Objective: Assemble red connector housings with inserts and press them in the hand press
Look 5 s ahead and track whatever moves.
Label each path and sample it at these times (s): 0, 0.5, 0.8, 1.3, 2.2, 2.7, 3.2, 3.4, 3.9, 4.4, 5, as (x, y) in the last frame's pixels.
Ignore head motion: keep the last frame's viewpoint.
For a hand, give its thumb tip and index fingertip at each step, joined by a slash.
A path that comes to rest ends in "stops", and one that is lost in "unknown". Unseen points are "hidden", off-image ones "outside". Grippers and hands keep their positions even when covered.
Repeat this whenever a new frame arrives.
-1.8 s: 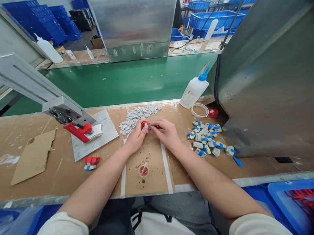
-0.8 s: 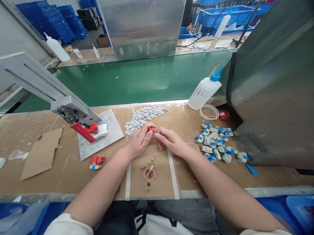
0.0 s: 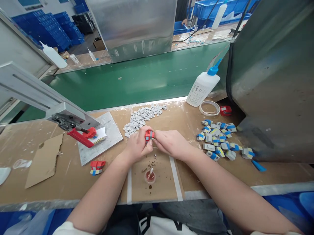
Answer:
red connector housing: (149, 135) (150, 137) (149, 138) (149, 136) (149, 134) (150, 134) (151, 139) (151, 140) (147, 138) (140, 131) (146, 127)
left hand: (151, 140)/(151, 132) (152, 142)/(151, 133) (151, 143)/(151, 135) (151, 141)/(150, 134) (152, 139)/(152, 132) (151, 141)/(152, 131) (152, 146)/(152, 134) (152, 146)/(152, 135) (150, 144)/(148, 135) (140, 132)/(140, 127) (153, 134)/(149, 122)
right hand: (154, 140)/(157, 143) (155, 142)/(157, 146) (155, 144)/(156, 147) (154, 142)/(157, 147) (153, 139)/(157, 142) (154, 140)/(146, 124) (154, 146)/(145, 126) (154, 147)/(145, 126) (152, 147)/(145, 124) (152, 147)/(157, 146) (147, 175)/(156, 175)

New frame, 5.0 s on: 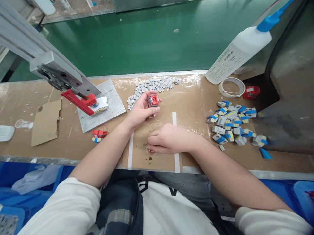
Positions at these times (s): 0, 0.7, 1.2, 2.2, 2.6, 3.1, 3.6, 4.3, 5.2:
red connector housing: (153, 100) (159, 106) (160, 110) (160, 111) (161, 111) (161, 111) (161, 111) (157, 104) (155, 104)
thin applicator stick: (154, 147) (154, 149) (170, 107) (168, 111) (167, 109) (167, 110) (168, 110) hidden (153, 146)
left hand: (161, 108)/(157, 94) (164, 117)/(164, 102) (166, 121)/(165, 106) (166, 121)/(165, 107) (166, 121)/(166, 107) (166, 121)/(166, 107) (166, 120)/(165, 107) (166, 112)/(159, 100) (163, 113)/(160, 99)
right hand: (148, 148)/(157, 149) (152, 145)/(167, 144) (175, 100)/(185, 111) (173, 105)/(184, 112) (172, 103)/(182, 112) (171, 104)/(183, 112) (173, 105)/(186, 111) (148, 150)/(162, 146) (170, 108)/(173, 95)

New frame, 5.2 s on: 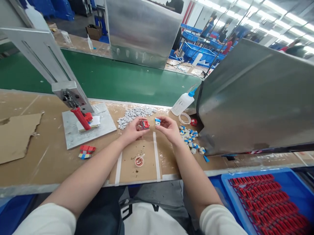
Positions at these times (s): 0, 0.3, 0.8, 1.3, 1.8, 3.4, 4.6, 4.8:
red connector housing: (144, 125) (144, 127) (146, 128) (149, 127) (153, 132) (59, 129) (83, 120) (82, 121)
blue, yellow and gray insert: (158, 121) (151, 125) (150, 129) (150, 134) (152, 139) hidden hidden hidden
red hand press lever: (81, 119) (81, 119) (81, 119) (81, 119) (81, 119) (81, 119) (39, 80) (77, 132)
left hand: (150, 131)/(147, 122) (147, 135)/(149, 124) (149, 133)/(150, 125) (153, 138)/(151, 125) (153, 143)/(152, 128) (67, 129)/(62, 119) (89, 123)/(88, 115) (90, 123)/(89, 116)
right hand: (155, 127)/(156, 120) (150, 131)/(151, 123) (149, 134)/(149, 127) (151, 142)/(150, 120) (153, 144)/(152, 125) unknown

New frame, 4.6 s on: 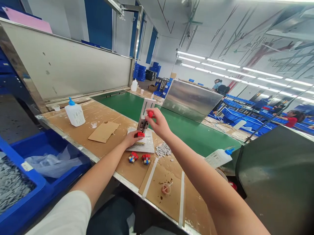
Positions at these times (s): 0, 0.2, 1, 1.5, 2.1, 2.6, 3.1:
red hand press lever: (151, 114) (148, 139) (146, 133) (147, 133) (143, 136) (143, 136) (151, 136)
left hand: (144, 138)/(142, 133) (144, 138)/(143, 134) (143, 146)/(143, 134) (143, 145)/(144, 133) (143, 143)/(142, 131) (143, 138)/(143, 133) (144, 138)/(144, 134)
right hand: (146, 116)/(144, 112) (146, 139)/(142, 136) (146, 145)/(140, 144) (147, 145)/(140, 144) (159, 145)/(148, 140) (144, 140)/(143, 137) (144, 136)/(144, 138)

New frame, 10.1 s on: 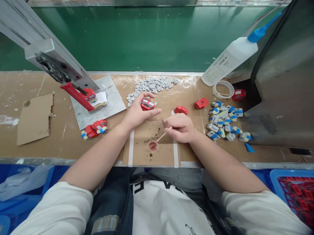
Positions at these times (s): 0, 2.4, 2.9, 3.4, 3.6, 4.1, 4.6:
thin applicator stick: (161, 137) hidden hidden (155, 143) stops
red connector housing: (181, 110) (181, 110) (181, 110) (158, 106) (148, 104) (153, 106) (152, 106)

